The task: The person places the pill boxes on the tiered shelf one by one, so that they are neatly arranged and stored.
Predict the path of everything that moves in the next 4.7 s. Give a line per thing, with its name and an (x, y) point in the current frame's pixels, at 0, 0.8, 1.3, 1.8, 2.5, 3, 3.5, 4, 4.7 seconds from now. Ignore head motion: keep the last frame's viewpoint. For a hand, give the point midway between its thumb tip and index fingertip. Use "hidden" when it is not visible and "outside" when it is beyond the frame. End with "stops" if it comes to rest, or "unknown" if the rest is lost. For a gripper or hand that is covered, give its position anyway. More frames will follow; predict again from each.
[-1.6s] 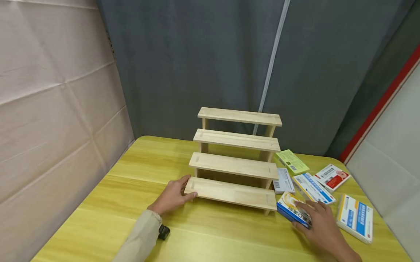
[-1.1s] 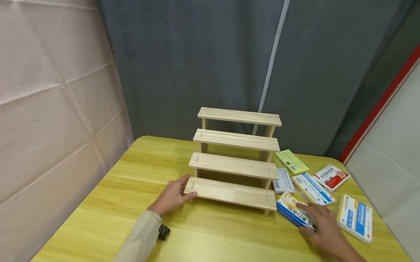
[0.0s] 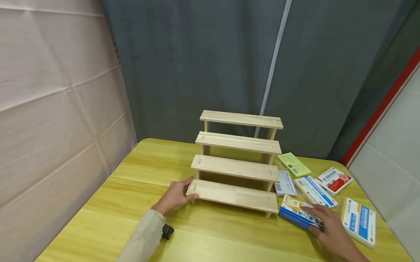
blue and white vitamin D box: (301, 213) (302, 209) (305, 204) (307, 198) (305, 190) (301, 185) (298, 182) (295, 180) (292, 173)
right hand: (307, 220) (308, 214) (311, 208) (313, 200) (311, 192) (306, 187) (304, 186) (300, 183) (295, 177)

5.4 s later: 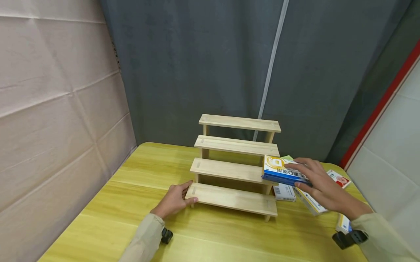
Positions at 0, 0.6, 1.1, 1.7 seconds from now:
blue and white vitamin D box: (286, 170) (280, 166) (276, 161) (273, 156)
right hand: (290, 176) (285, 171) (281, 167) (278, 162)

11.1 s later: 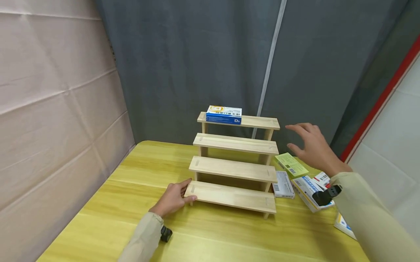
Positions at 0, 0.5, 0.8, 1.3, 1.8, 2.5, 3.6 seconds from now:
white pill box with blue and yellow stripes: (345, 226) (345, 226) (345, 226) (345, 226) (345, 226) (354, 217) (354, 215)
right hand: (288, 137) (302, 154) (310, 165) (327, 186) (336, 205) (340, 223) (347, 224)

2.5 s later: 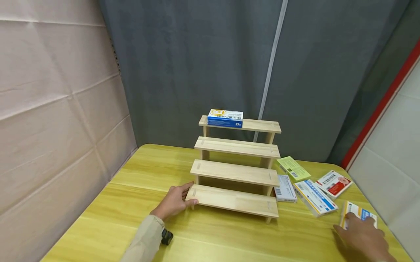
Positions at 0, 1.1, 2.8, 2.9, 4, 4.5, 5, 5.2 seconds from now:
white pill box with blue and yellow stripes: (358, 221) (358, 219) (356, 205) (355, 204) (332, 184) (325, 180) (322, 174) (321, 172)
right hand: (344, 227) (351, 228) (365, 214) (364, 214) (337, 193) (331, 188) (326, 182) (324, 180)

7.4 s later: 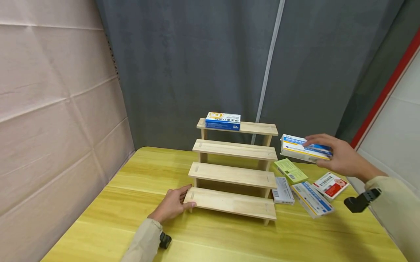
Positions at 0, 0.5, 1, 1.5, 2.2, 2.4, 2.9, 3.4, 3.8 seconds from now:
white pill box with blue and yellow stripes: (306, 149) (301, 145) (294, 141) (285, 136) (275, 130) (272, 129) (266, 127) (260, 126) (259, 125)
right hand: (310, 155) (306, 150) (298, 146) (291, 140) (280, 134) (277, 133) (271, 131) (266, 130) (265, 129)

